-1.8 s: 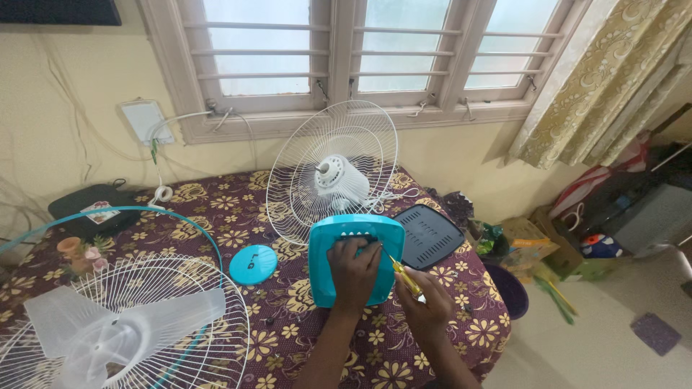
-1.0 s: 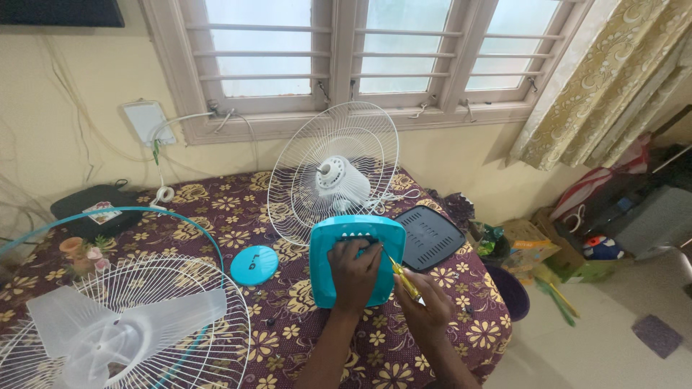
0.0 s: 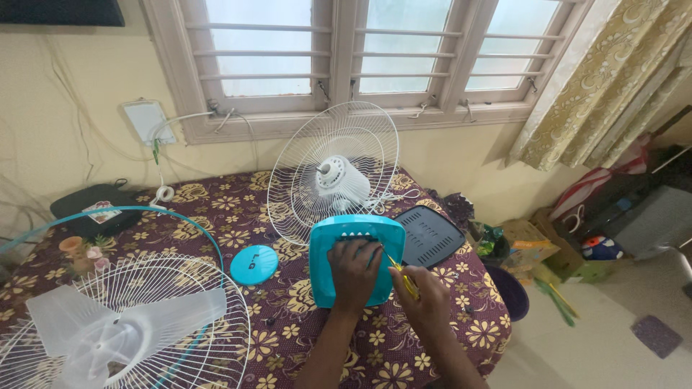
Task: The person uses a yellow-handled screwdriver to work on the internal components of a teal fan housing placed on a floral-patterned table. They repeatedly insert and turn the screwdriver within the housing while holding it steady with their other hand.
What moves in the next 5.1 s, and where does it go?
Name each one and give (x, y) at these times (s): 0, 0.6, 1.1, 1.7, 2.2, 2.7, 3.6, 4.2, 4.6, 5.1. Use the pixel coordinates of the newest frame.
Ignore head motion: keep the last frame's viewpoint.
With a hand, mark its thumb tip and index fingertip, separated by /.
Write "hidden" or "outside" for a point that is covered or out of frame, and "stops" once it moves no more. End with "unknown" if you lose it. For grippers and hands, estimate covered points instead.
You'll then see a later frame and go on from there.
right hand: (394, 276)/(405, 276) (390, 278)/(398, 274) (394, 272)/(398, 269) (397, 282)/(403, 274) (391, 284)/(400, 285) (392, 280)/(400, 278) (391, 290)/(401, 275) (387, 286)/(400, 287) (393, 281)/(403, 280) (394, 289)/(400, 278)

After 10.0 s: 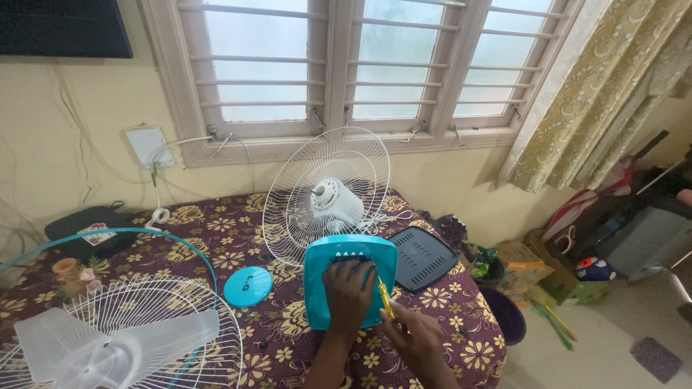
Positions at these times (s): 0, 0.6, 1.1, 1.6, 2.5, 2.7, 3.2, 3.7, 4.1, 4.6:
right hand: (381, 317)/(389, 304) (380, 315)/(393, 315) (392, 314)/(402, 306) (396, 308)/(398, 300) (388, 309)/(388, 297) (388, 312)/(388, 296) (388, 305)/(387, 292) (387, 311)/(399, 304) (384, 312)/(398, 306) (382, 314)/(401, 314)

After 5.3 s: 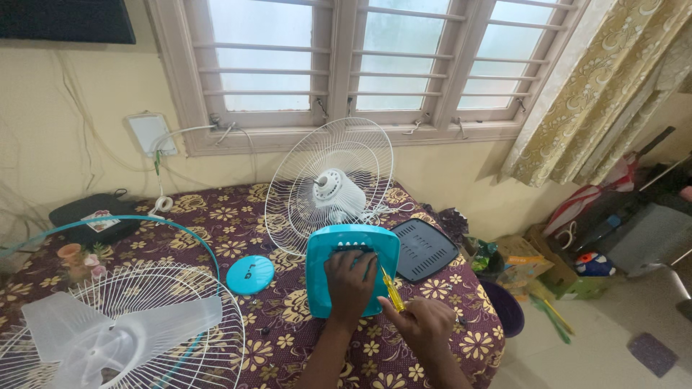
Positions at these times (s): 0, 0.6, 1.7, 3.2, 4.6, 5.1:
right hand: (382, 306)/(407, 318) (389, 299)/(394, 286) (394, 301)/(404, 290) (386, 303)/(395, 292) (390, 296)/(406, 314) (400, 296)/(409, 285)

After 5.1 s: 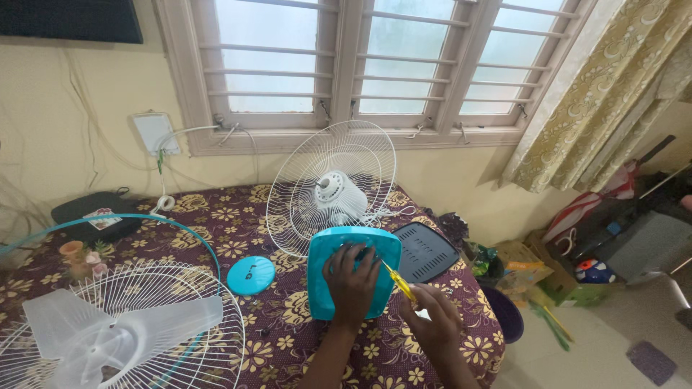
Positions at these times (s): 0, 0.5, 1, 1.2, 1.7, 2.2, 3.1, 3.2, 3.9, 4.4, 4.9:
right hand: (403, 298)/(412, 288) (392, 301)/(401, 290) (393, 303)/(401, 292) (393, 302)/(402, 293) (393, 305)/(392, 297) (396, 291)/(403, 286) (389, 298)/(389, 283) (389, 297)/(388, 284) (391, 294)/(396, 285) (401, 284)/(397, 277) (406, 292)/(407, 290)

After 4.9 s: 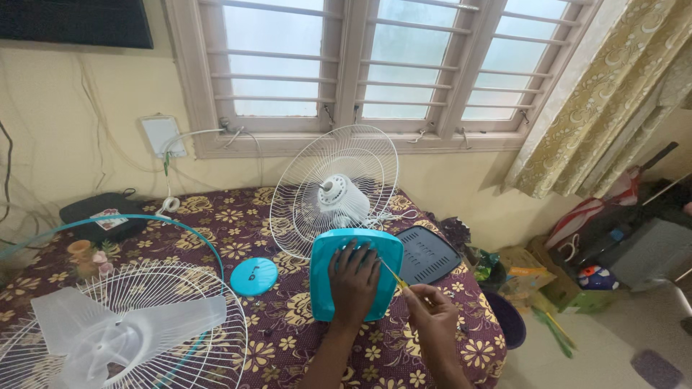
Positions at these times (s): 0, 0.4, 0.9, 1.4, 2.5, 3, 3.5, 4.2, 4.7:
right hand: (407, 295)/(408, 293) (402, 295)/(405, 285) (391, 295)/(394, 287) (391, 299)/(393, 285) (388, 301)/(390, 287) (386, 297)/(390, 287) (390, 288)/(395, 280) (406, 281)/(412, 274) (395, 294)/(400, 279)

